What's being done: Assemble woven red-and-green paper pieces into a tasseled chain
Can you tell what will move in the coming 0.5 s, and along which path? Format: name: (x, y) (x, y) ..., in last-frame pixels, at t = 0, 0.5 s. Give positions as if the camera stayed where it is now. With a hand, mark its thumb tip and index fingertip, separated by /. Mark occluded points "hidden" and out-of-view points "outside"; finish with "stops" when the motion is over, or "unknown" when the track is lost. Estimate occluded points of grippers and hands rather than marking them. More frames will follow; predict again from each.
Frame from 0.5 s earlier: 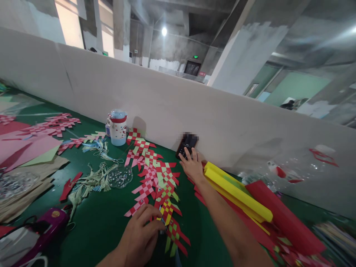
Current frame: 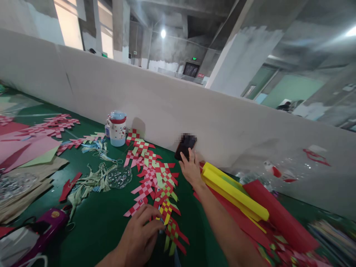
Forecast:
right hand: (181, 162)/(180, 154) (202, 207)/(201, 209)

